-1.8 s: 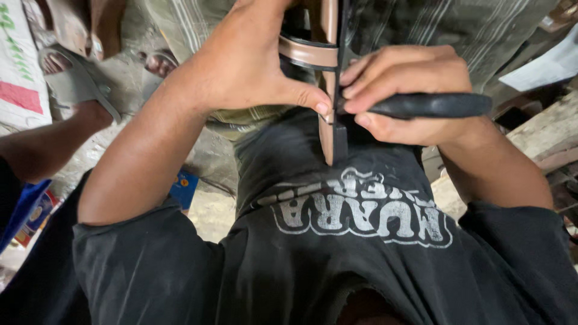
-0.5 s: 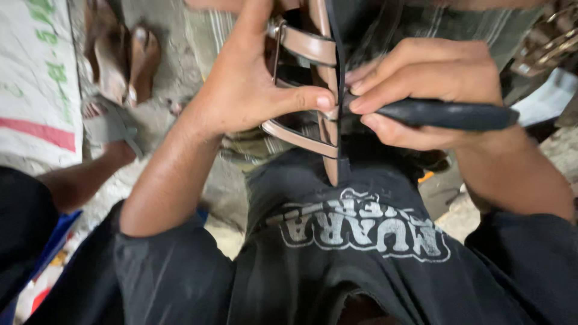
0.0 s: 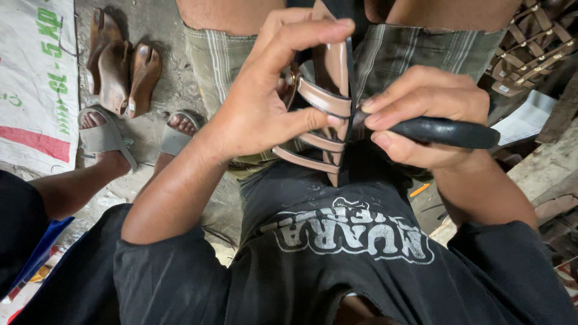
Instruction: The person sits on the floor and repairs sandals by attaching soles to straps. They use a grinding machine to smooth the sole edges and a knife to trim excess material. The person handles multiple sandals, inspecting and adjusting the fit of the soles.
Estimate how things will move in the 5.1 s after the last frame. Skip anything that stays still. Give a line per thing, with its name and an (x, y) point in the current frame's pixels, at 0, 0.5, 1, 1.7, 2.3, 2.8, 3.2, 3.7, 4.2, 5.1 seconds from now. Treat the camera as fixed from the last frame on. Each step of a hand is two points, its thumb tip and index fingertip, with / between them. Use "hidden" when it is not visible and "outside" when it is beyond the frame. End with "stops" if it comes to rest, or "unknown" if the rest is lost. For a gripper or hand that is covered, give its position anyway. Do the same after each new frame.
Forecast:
tan strappy sandal: (327, 104) (345, 98) (354, 120) (351, 110) (371, 77) (342, 134) (347, 148) (332, 144) (334, 142) (343, 94)
black-handled hammer tool: (429, 130) (447, 120) (462, 143) (462, 124) (481, 111) (416, 150) (420, 165) (415, 192) (398, 180) (382, 178)
left hand: (337, 130)/(331, 38) (359, 126)/(362, 0) (364, 150)/(369, 72) (363, 103)/(371, 53) (377, 115)/outside (344, 155)/(371, 105) (350, 166)/(376, 130) (338, 196)/(359, 128) (334, 195)/(356, 126) (340, 132)/(341, 18)
right hand: (374, 133)/(376, 117) (394, 121)/(396, 99) (397, 151)/(394, 137) (406, 121)/(405, 110) (418, 121)/(417, 106) (372, 158)/(370, 148) (379, 168)/(380, 160) (373, 205)/(369, 196) (359, 194)/(355, 186) (339, 179)/(365, 142)

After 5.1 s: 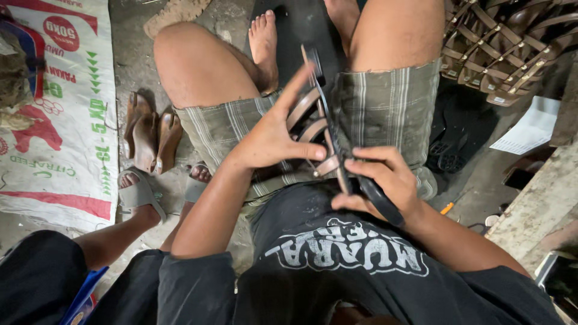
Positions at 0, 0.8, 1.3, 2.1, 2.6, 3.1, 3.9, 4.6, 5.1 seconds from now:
tan strappy sandal: (323, 125) (327, 158) (330, 158) (335, 158) (314, 156) (318, 164) (313, 159) (305, 161) (308, 160)
black-handled hammer tool: (375, 194) (400, 199) (403, 194) (411, 186) (386, 176) (390, 190) (386, 160) (371, 144) (377, 122)
left hand: (326, 157)/(309, 65) (337, 197)/(327, 128) (338, 198)/(337, 131) (335, 197)/(344, 148) (308, 175)/(288, 90) (316, 188)/(301, 104) (313, 161)/(305, 89) (304, 152)/(297, 85) (310, 142)/(305, 82)
right hand: (335, 201)/(351, 163) (360, 206)/(358, 197) (361, 202)/(359, 192) (370, 200)/(367, 192) (352, 184)/(350, 175) (350, 197)/(350, 188) (346, 172)/(342, 163) (332, 157)/(329, 147) (341, 144)/(336, 136)

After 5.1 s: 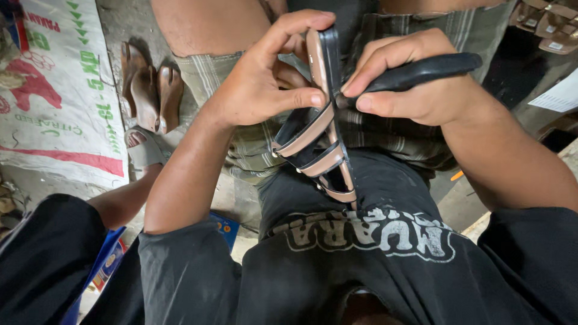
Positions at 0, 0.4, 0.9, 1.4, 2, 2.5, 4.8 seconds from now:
tan strappy sandal: (322, 125) (327, 122) (320, 100) (419, 7) (393, 42) (399, 9) hidden
black-handled hammer tool: (408, 76) (412, 66) (413, 139) (409, 122) stops
left hand: (325, 102)/(321, 23) (331, 103)/(327, 25) (328, 85)/outside (382, 22)/outside (356, 29)/outside outside outside
right hand: (363, 104)/(357, 95) (360, 105)/(350, 93) (389, 121)/(370, 86) (511, 64)/(503, 33) (428, 43)/(428, 48) (466, 60)/(453, 39) unknown

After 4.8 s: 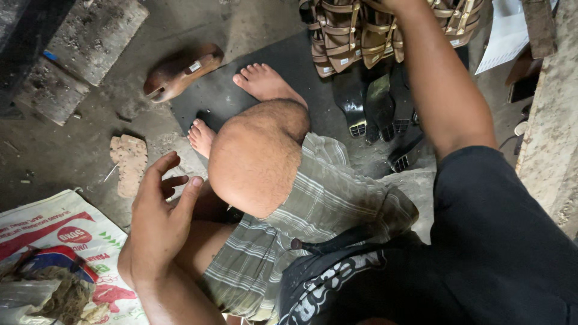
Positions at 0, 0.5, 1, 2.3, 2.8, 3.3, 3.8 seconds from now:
black-handled hammer tool: (343, 239) (343, 239) (343, 239) (356, 252) (336, 266) hidden hidden
black rubber sole: (406, 153) (406, 153) (406, 153) (395, 138) outside outside outside
left hand: (198, 180)/(174, 155) (195, 177)/(171, 153) outside (332, 249)/(318, 221) outside outside outside

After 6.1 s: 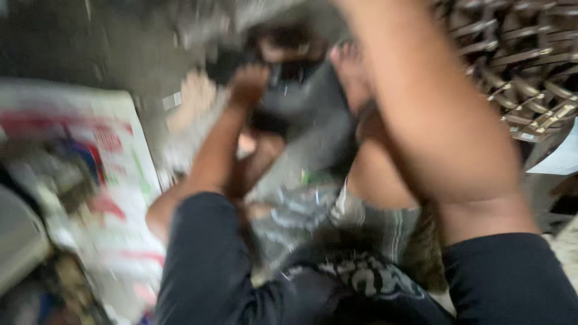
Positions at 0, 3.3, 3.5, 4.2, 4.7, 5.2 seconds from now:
black rubber sole: (262, 74) outside stops
left hand: (270, 75)/(270, 66) outside outside outside outside outside

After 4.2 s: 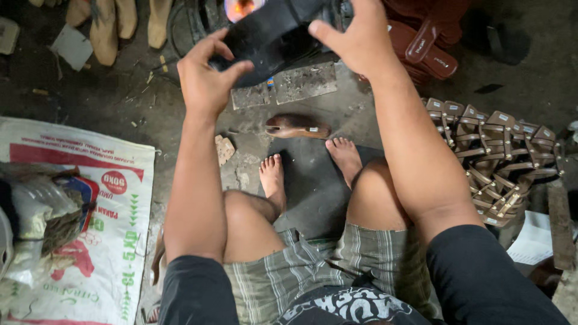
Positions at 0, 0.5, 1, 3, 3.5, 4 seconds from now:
black rubber sole: (269, 34) (272, 29) (230, 17) (210, 35) (379, 229) (365, 207)
left hand: (248, 67)/(227, 57) (258, 64)/(232, 52) (234, 52)/(205, 41) (214, 63)/(189, 46) (349, 220)/(348, 213) (340, 205)/(343, 190)
right hand: (317, 30)/outside outside outside unknown

